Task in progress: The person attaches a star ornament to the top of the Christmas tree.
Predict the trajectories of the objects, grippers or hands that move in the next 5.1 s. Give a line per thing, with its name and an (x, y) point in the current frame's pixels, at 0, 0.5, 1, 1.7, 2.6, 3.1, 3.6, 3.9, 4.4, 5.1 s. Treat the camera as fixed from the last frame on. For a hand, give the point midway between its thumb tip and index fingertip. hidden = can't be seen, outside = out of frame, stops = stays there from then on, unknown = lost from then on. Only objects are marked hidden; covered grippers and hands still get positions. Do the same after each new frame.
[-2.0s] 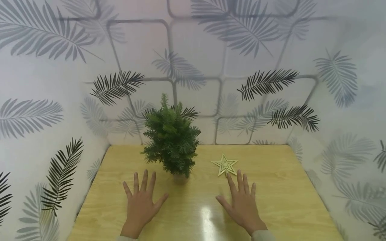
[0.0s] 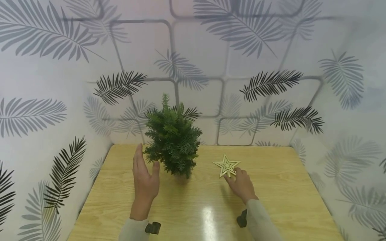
gold star tree topper: (227, 166) (227, 166) (227, 166) (227, 166) (225, 166) (224, 167) (223, 166) (224, 161) (224, 146) (228, 128)
left hand: (154, 149) (156, 140) (157, 132) (158, 120) (170, 109) (172, 111) (171, 114) stops
right hand: (228, 168) (230, 167) (231, 168) (229, 170) (230, 173) (227, 171) (227, 172) (227, 167) (226, 154) (228, 138)

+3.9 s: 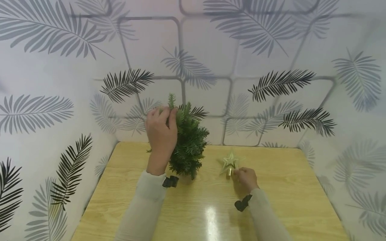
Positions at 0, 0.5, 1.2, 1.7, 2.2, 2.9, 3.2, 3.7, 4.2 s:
gold star tree topper: (230, 162) (230, 147) (236, 129) (233, 115) (225, 92) (208, 79) (200, 70) (183, 62) (175, 65)
right hand: (233, 168) (232, 154) (235, 139) (231, 127) (224, 109) (211, 98) (205, 91) (190, 85) (183, 87)

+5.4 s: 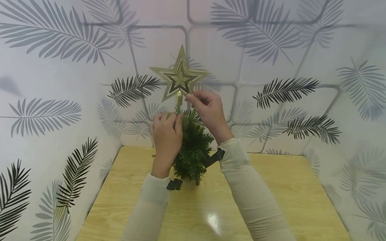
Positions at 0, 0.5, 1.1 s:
gold star tree topper: (180, 79) (180, 84) (180, 87)
right hand: (188, 100) (188, 104) (188, 108)

